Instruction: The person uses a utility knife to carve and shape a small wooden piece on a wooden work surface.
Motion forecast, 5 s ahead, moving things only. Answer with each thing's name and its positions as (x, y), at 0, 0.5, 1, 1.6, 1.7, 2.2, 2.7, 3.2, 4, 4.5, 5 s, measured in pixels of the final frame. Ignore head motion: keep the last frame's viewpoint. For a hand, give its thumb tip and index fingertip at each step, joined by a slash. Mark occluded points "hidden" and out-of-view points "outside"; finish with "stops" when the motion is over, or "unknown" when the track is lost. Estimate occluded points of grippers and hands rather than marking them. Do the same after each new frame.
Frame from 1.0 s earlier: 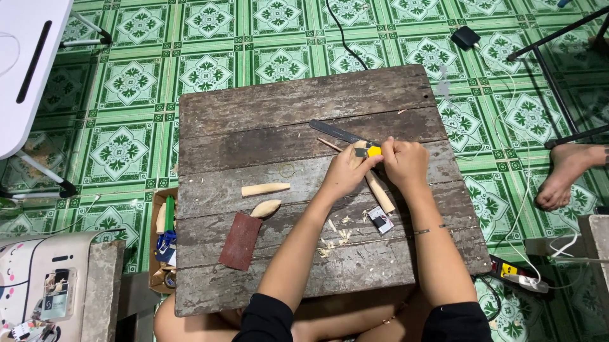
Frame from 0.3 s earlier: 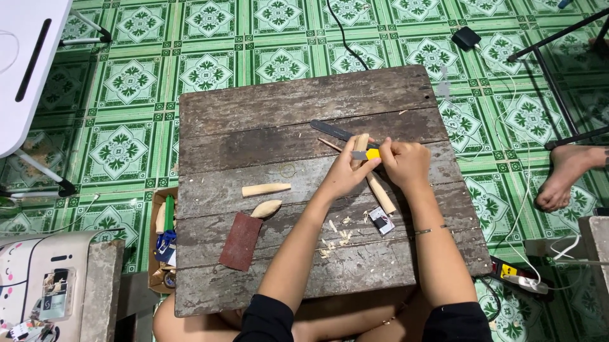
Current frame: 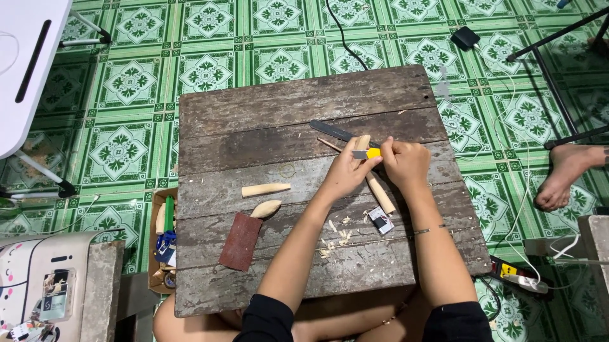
left hand: (385, 157)/(374, 146) (385, 157)/(371, 146) (384, 152)/(369, 150) (347, 140)/(362, 136) (348, 138)/(364, 133) (379, 161)/(375, 130) (381, 161)/(373, 132) (383, 158)/(375, 138) (381, 161)/(369, 127) (383, 159)/(373, 126) (381, 157)/(372, 135)

